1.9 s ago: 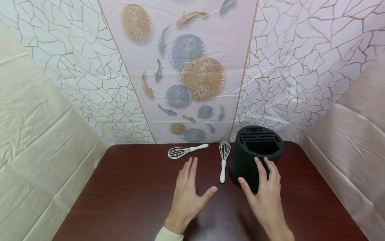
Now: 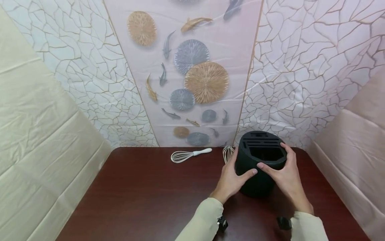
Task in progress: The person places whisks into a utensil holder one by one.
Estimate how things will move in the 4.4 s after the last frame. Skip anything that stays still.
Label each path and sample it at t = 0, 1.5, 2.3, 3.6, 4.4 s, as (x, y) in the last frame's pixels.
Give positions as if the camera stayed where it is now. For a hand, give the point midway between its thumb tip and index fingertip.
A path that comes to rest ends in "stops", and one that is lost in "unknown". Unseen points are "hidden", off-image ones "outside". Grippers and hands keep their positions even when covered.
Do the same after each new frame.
white wire whisk: (191, 154) (191, 154) (192, 153) (167, 167) (137, 176)
left hand: (249, 156) (196, 151) (193, 154) (168, 164) (142, 171)

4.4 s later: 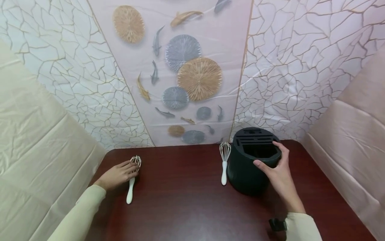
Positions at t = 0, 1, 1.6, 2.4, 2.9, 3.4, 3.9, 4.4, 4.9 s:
white wire whisk: (225, 163) (225, 163) (225, 163) (219, 165) (194, 166) (170, 168) (155, 171) stops
left hand: (138, 172) (194, 150) (223, 152) (223, 162) (200, 164) (175, 165) (159, 168) (167, 155) (221, 153)

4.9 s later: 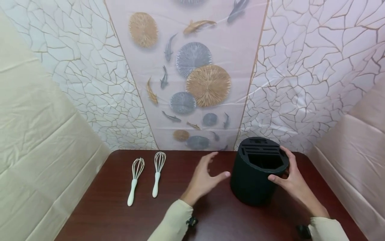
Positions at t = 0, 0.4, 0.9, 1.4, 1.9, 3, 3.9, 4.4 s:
dark cylindrical utensil holder: (258, 171) (259, 172) (260, 171) (252, 170) (235, 168) (212, 166) stops
left hand: (226, 160) (251, 158) (257, 161) (248, 159) (231, 158) (207, 157) (207, 155) (187, 151)
right hand: (277, 159) (276, 159) (277, 160) (266, 157) (248, 155) (226, 152) (222, 149) (223, 150)

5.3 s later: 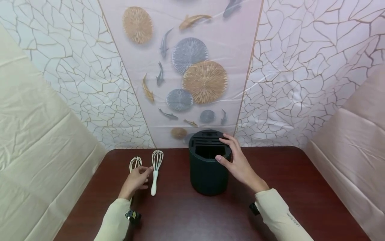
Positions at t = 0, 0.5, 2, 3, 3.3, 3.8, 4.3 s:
white wire whisk: (156, 172) (156, 172) (160, 171) (167, 152) (169, 147) (179, 138) (184, 137)
left hand: (156, 167) (155, 167) (157, 169) (159, 157) (160, 155) (165, 147) (169, 140)

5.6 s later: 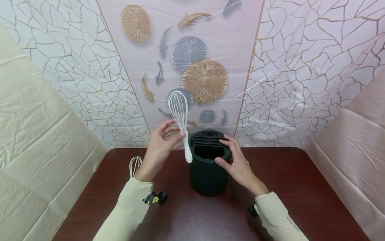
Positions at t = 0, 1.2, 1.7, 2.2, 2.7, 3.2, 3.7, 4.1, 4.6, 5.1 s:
white wire whisk: (184, 130) (200, 137) (201, 144) (199, 147) (199, 149) (201, 151) stops
left hand: (186, 127) (205, 132) (205, 140) (202, 141) (203, 139) (206, 145) (197, 144) (179, 149) (157, 163) (136, 175)

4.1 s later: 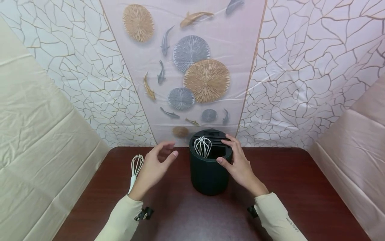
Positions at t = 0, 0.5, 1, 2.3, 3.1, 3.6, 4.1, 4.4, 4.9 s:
white wire whisk: (134, 177) (134, 177) (134, 177) (136, 178) (142, 175) (149, 171) (153, 167) (156, 163) (161, 157)
left hand: (181, 148) (158, 162) (138, 173) (141, 177) (147, 174) (153, 170) (158, 166) (162, 162) (170, 157)

